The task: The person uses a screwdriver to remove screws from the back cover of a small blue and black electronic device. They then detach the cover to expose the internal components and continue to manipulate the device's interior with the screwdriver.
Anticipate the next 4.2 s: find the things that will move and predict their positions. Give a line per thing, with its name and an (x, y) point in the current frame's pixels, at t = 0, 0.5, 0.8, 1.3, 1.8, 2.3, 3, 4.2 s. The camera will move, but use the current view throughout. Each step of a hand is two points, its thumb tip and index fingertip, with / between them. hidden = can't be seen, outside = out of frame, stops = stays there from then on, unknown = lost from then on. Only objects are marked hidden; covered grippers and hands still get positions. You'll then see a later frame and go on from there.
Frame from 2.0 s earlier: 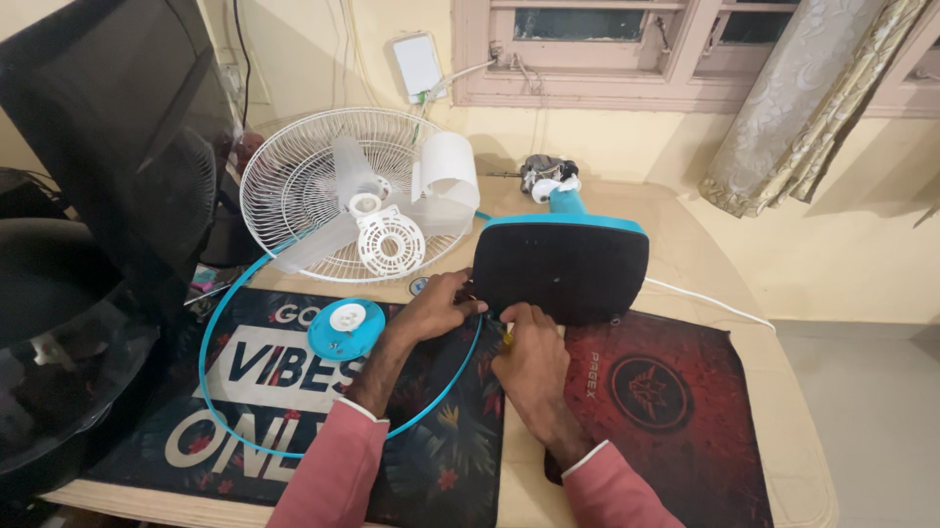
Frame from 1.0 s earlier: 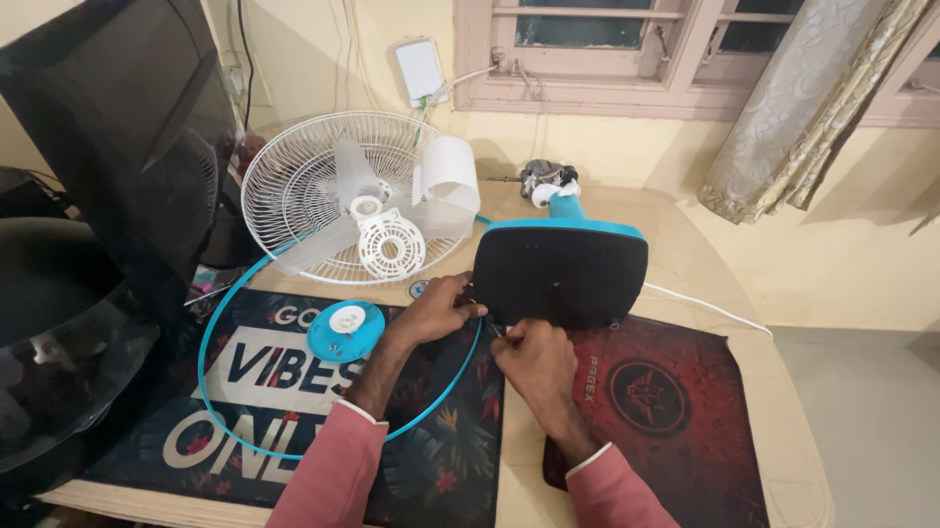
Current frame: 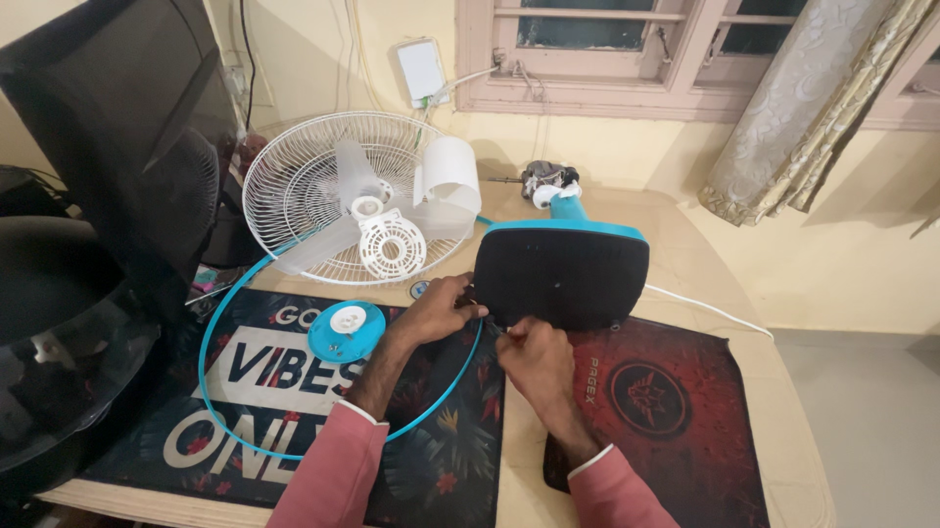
yellow-handled screwdriver: (505, 334) (507, 340) (511, 338) (512, 338) (513, 336) (516, 323) (525, 319) (505, 334)
left hand: (484, 312)/(475, 287) (483, 312)/(474, 293) (484, 311)/(479, 289) (484, 311)/(477, 290) (483, 312)/(476, 292) (489, 330)/(470, 316) (496, 327)/(480, 320) (484, 318)/(469, 288)
right hand: (506, 334)/(513, 330) (498, 334)/(512, 330) (504, 334)/(515, 320) (508, 339)/(510, 321) (508, 340)/(514, 322) (509, 327)/(506, 316) (515, 324)/(514, 313) (506, 334)/(506, 348)

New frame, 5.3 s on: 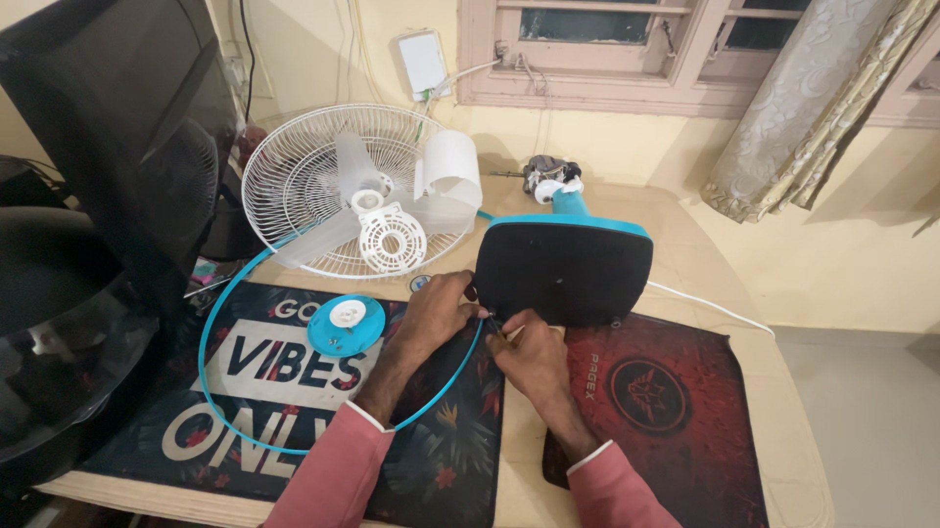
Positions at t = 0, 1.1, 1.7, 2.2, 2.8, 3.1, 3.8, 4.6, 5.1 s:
yellow-handled screwdriver: (502, 331) (508, 327) (506, 328) (510, 328) (523, 315) (522, 315) (513, 322) (505, 328) (505, 329)
left hand: (484, 312)/(470, 289) (486, 313)/(471, 291) (484, 316)/(485, 309) (484, 316)/(493, 313) (480, 317)/(480, 321) (488, 319)/(486, 318) (485, 325)/(491, 313) (481, 315)/(482, 309) (481, 315)/(481, 311)
right hand: (493, 340)/(510, 332) (504, 328)/(512, 315) (508, 334)/(512, 325) (510, 331)/(515, 323) (527, 320)/(530, 315) (526, 319)/(527, 313) (519, 326)/(519, 327) (507, 329)/(508, 331) (504, 333)/(517, 327)

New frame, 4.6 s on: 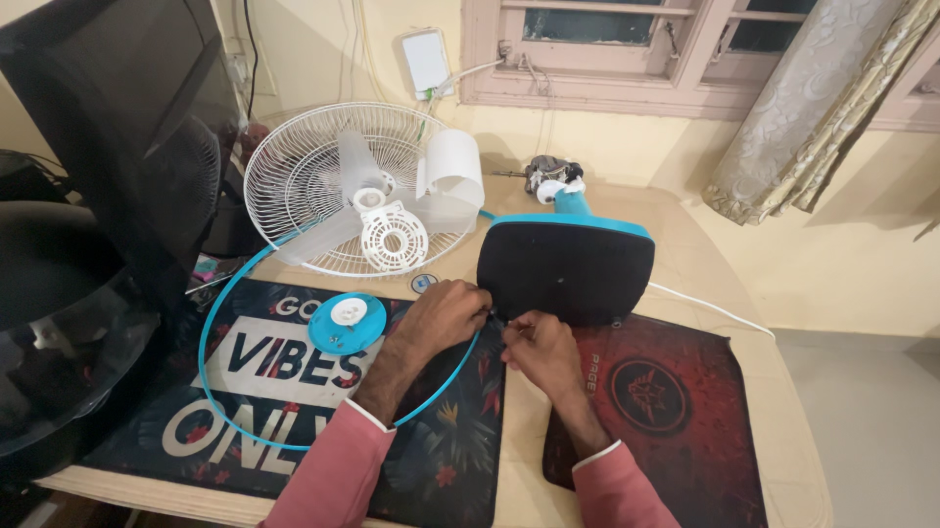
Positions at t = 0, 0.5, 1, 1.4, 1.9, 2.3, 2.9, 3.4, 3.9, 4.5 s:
yellow-handled screwdriver: (507, 327) (506, 327) (519, 332) (513, 330) (515, 371) (518, 371) (501, 327) stops

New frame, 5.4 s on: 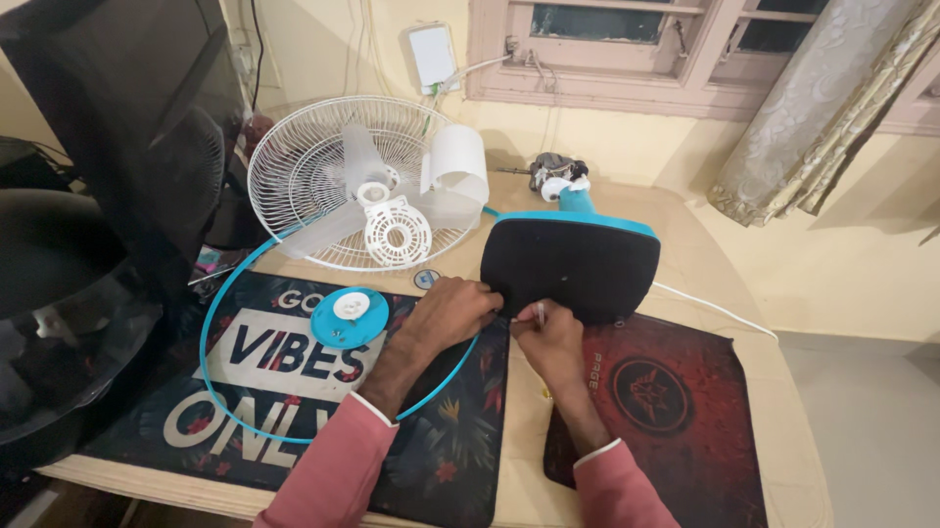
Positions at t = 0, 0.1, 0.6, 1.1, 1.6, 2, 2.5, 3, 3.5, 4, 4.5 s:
left hand: (492, 316)/(492, 308) (493, 315)/(491, 304) (491, 314)/(490, 304) (494, 318)/(478, 306) (489, 322)/(479, 310) (491, 320)/(491, 306) (492, 316)/(498, 304) (471, 301)/(478, 288) (458, 295)/(458, 290) (434, 285)/(440, 283) (435, 297)/(438, 300)
right hand: (518, 323)/(525, 319) (512, 323)/(520, 319) (500, 323)/(498, 313) (504, 323)/(502, 315) (506, 325)/(505, 313) (506, 315)/(499, 315) (505, 307)/(509, 305) (485, 312)/(481, 299) (495, 304)/(496, 294) (492, 306)/(491, 301) (492, 308)/(491, 303)

